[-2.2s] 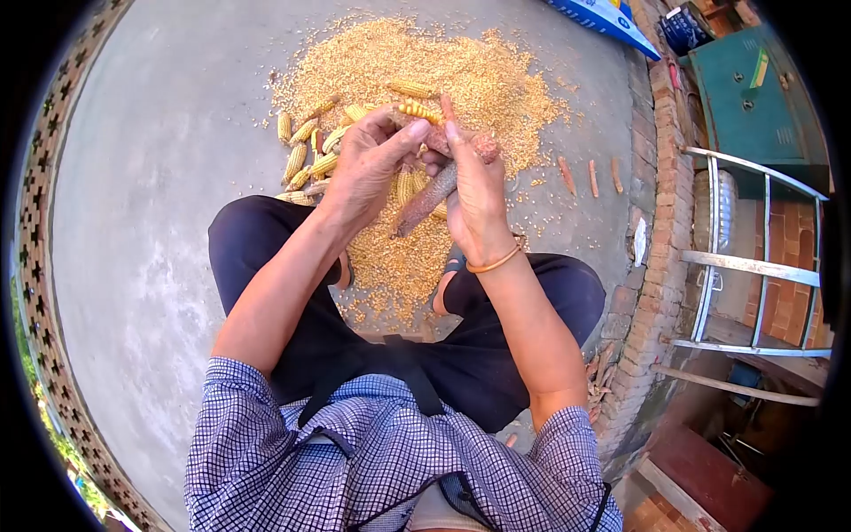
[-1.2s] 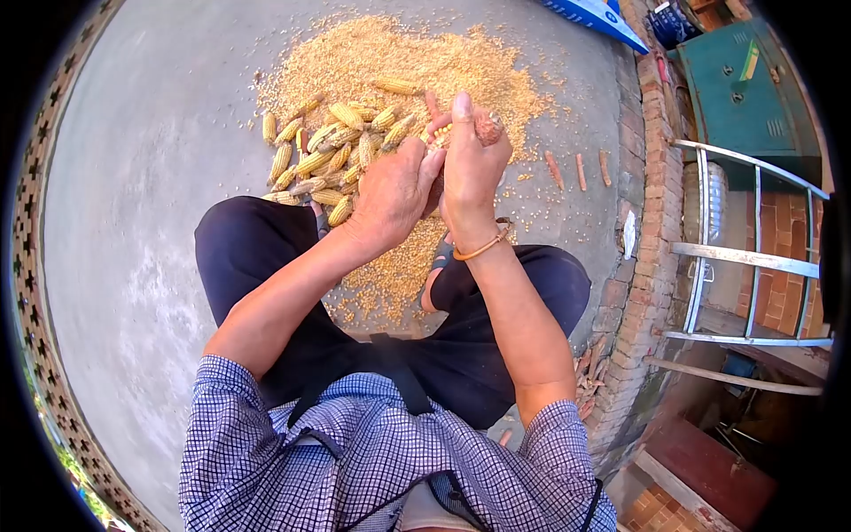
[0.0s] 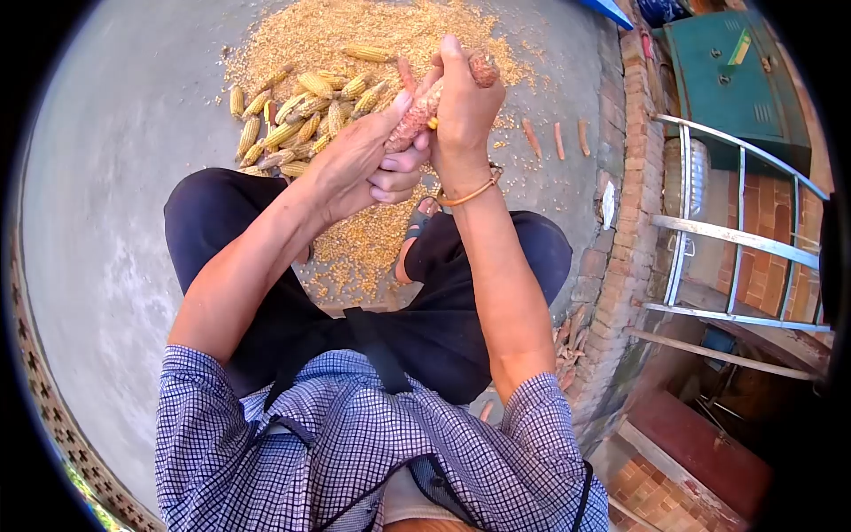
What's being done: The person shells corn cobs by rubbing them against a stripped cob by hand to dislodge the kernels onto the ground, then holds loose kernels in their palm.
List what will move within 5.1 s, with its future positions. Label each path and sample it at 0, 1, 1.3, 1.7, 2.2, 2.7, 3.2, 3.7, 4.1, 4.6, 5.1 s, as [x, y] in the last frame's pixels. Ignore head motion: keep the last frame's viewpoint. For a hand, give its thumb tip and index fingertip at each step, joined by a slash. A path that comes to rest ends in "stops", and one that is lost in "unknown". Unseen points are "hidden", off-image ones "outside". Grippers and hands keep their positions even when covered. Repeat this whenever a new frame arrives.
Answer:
stripped reddish corn cob: [468, 88] [460, 103] [464, 95] [437, 113] [441, 114] [438, 118] [440, 118] [437, 120] [439, 126] [444, 118] [462, 115]
short, mostly shelled corn cob: [416, 117] [415, 118] [412, 111] [397, 95] [382, 98] [396, 88] [383, 95] [387, 110] [392, 98] [390, 95] [398, 97]
left hand: [405, 92]/[410, 146] [420, 114]/[402, 130] [402, 93]/[413, 131] [386, 75]/[410, 106] [371, 71]/[410, 101] [389, 84]/[391, 116] [374, 68]/[397, 106] [385, 87]/[412, 127] [398, 98]/[410, 123] [407, 125]/[409, 122] [405, 109]/[404, 116]
right hand: [449, 44]/[433, 68] [448, 63]/[431, 94] [450, 52]/[441, 88] [437, 48]/[416, 61] [418, 67]/[414, 62] [415, 84]/[408, 71] [420, 84]/[411, 61] [406, 83]/[402, 78] [411, 79]/[400, 69] [410, 88]/[402, 64] [416, 83]/[421, 75]

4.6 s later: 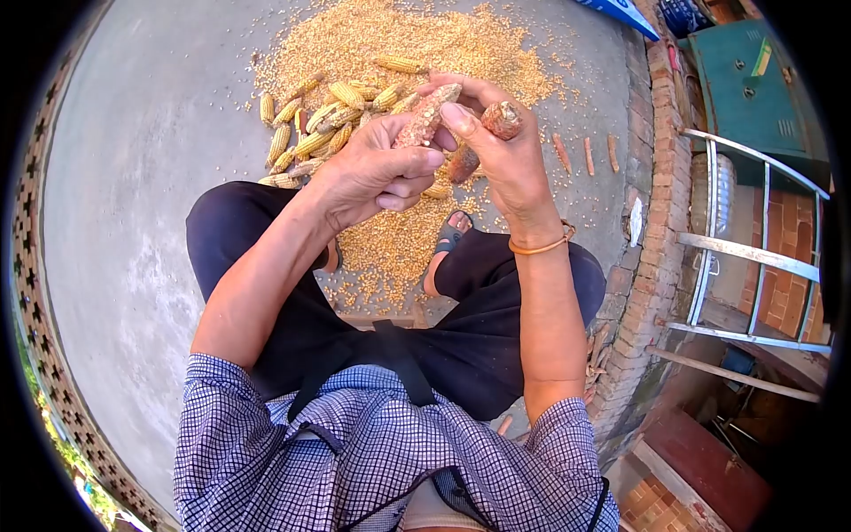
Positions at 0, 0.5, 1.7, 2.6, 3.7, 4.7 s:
stripped reddish corn cob: [481, 142] [499, 139] hidden [510, 198] [536, 150] [494, 144]
large yellow ear of corn: hidden [473, 169] [473, 169] [473, 169] [497, 126] [386, 68]
left hand: [444, 148]/[446, 145] [443, 132]/[441, 137] [398, 125]/[392, 102] [406, 177]/[412, 146] [434, 172]/[441, 138] [356, 64]/[424, 49]
right hand: [448, 110]/[438, 84] [454, 105]/[458, 97] [597, 391]/[602, 392] [483, 187]/[486, 166] [503, 135]/[499, 122] [472, 80]/[468, 82]

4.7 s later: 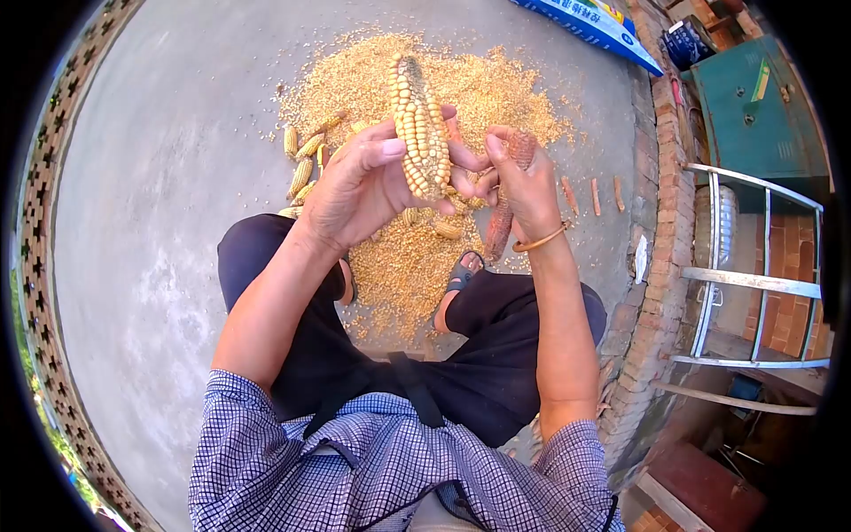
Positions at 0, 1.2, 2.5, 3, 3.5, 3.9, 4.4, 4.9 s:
stripped reddish corn cob: [508, 196] [508, 189] [507, 202] [520, 209] [498, 197] [518, 183] [513, 171] [476, 186]
large yellow ear of corn: [419, 129] [464, 178] [476, 187] [477, 199] [465, 182] [478, 193] [473, 187] [451, 171]
left hand: [400, 131]/[452, 112] [472, 210]/[452, 169] [479, 213]/[469, 175] [467, 216]/[476, 172] [463, 178]/[462, 181] [478, 183]/[491, 197] [482, 180]/[480, 179] [447, 147]/[457, 142]
right hand: [491, 138]/[486, 137] [532, 130]/[499, 130] [517, 129]/[503, 145] [527, 127]/[517, 144] [512, 126]/[493, 135] [523, 126]/[506, 144] [507, 124]/[496, 141] [465, 128]/[470, 119]

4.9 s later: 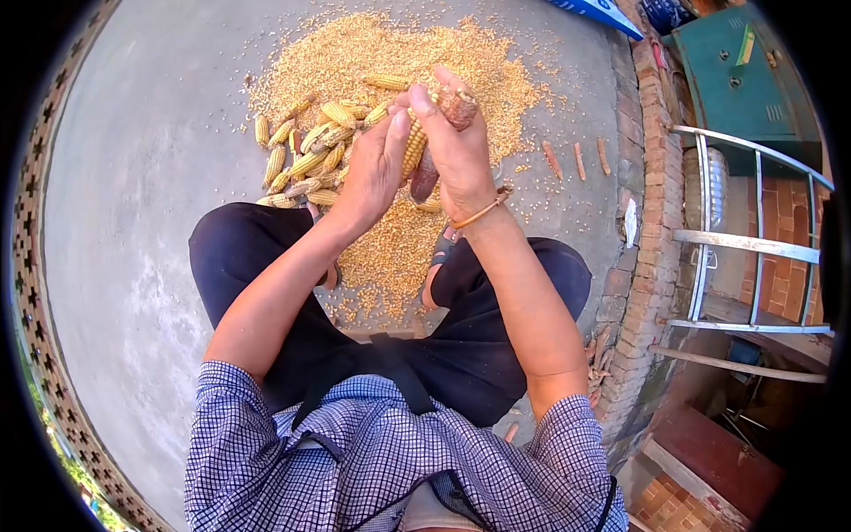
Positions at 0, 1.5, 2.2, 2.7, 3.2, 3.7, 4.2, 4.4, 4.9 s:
stripped reddish corn cob: [440, 149] [430, 157] [432, 150] [444, 129] [440, 156] [436, 144] [451, 128] [438, 142] [447, 126]
left hand: [405, 111]/[418, 106] [402, 115]/[413, 120] [416, 120]/[412, 118] [410, 125]/[426, 153] [430, 138]/[417, 106] [397, 110]/[412, 132] [415, 127]/[424, 121] [395, 116]/[418, 134] [412, 125]/[424, 144]
right hand: [422, 89]/[429, 80] [423, 89]/[425, 82] [428, 82]/[420, 91] [424, 84]/[427, 98] [429, 86]/[421, 99] [436, 77]/[425, 89] [435, 88]/[434, 99] [421, 83]/[419, 96] [434, 91]/[448, 89]

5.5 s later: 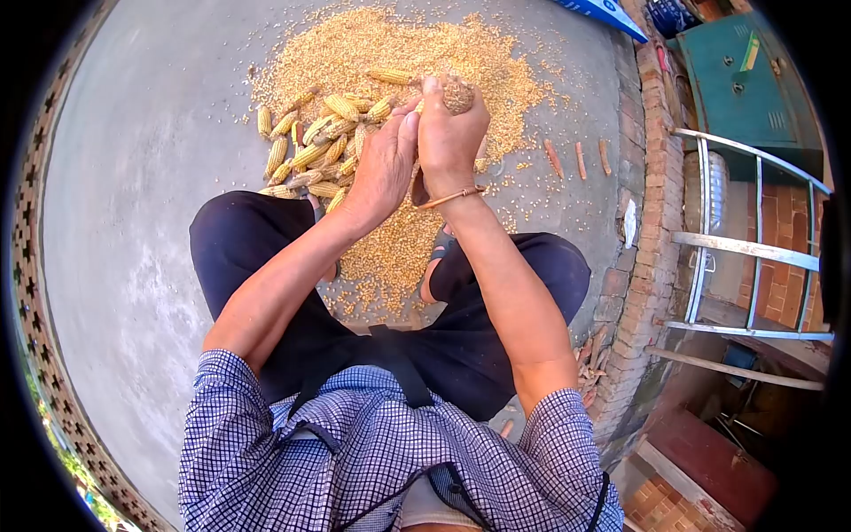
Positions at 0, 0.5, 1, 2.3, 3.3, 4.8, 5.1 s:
stripped reddish corn cob: [441, 133] [440, 138] [456, 118] [431, 130] [446, 122] [440, 125] [425, 138]
large yellow ear of corn: [418, 113] [421, 113] [420, 120] [415, 117] [417, 116] [416, 119] [397, 105]
left hand: [417, 117]/[421, 106] [425, 121]/[415, 105] [413, 111]/[428, 121] [405, 106]/[410, 86] [406, 109]/[426, 113] [414, 118]/[418, 106] [372, 90]/[398, 94]
right hand: [430, 77]/[439, 82] [441, 69]/[429, 81] [463, 59]/[431, 79] [428, 64]/[414, 70] [426, 73]/[422, 95] [419, 74]/[418, 96] [413, 69]/[402, 67]

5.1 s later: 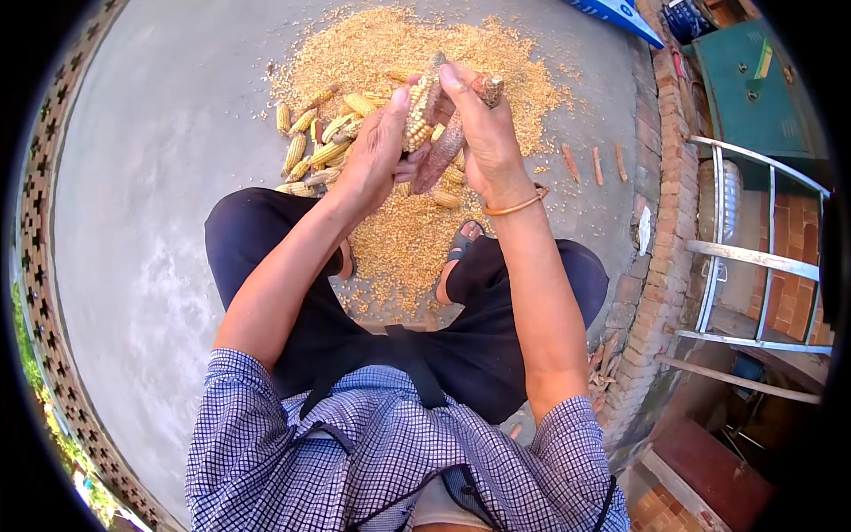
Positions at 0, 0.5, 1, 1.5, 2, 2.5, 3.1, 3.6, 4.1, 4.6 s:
stripped reddish corn cob: [451, 140] [457, 140] [432, 166] [458, 146] [440, 160] [478, 140] [487, 144] [490, 146] [491, 146] [473, 164]
large yellow ear of corn: [423, 106] [443, 116] [430, 99] [441, 110] [439, 96] [437, 117] [438, 111] [442, 104] [440, 105] [422, 103]
left hand: [399, 90]/[423, 95] [430, 113]/[448, 114] [412, 104]/[429, 127] [423, 100]/[452, 127] [429, 116]/[441, 120] [418, 103]/[456, 146] [415, 108]/[444, 121] [424, 127]/[448, 120] [424, 125]/[434, 112] [405, 106]/[421, 103]
right hand: [441, 71]/[428, 69] [435, 87]/[446, 100] [394, 97]/[424, 78] [437, 76]/[436, 94] [408, 96]/[428, 103] [457, 80]/[453, 84] [472, 84]/[461, 72] [468, 103]/[463, 63] [472, 100]/[471, 71] [465, 103]/[459, 107]

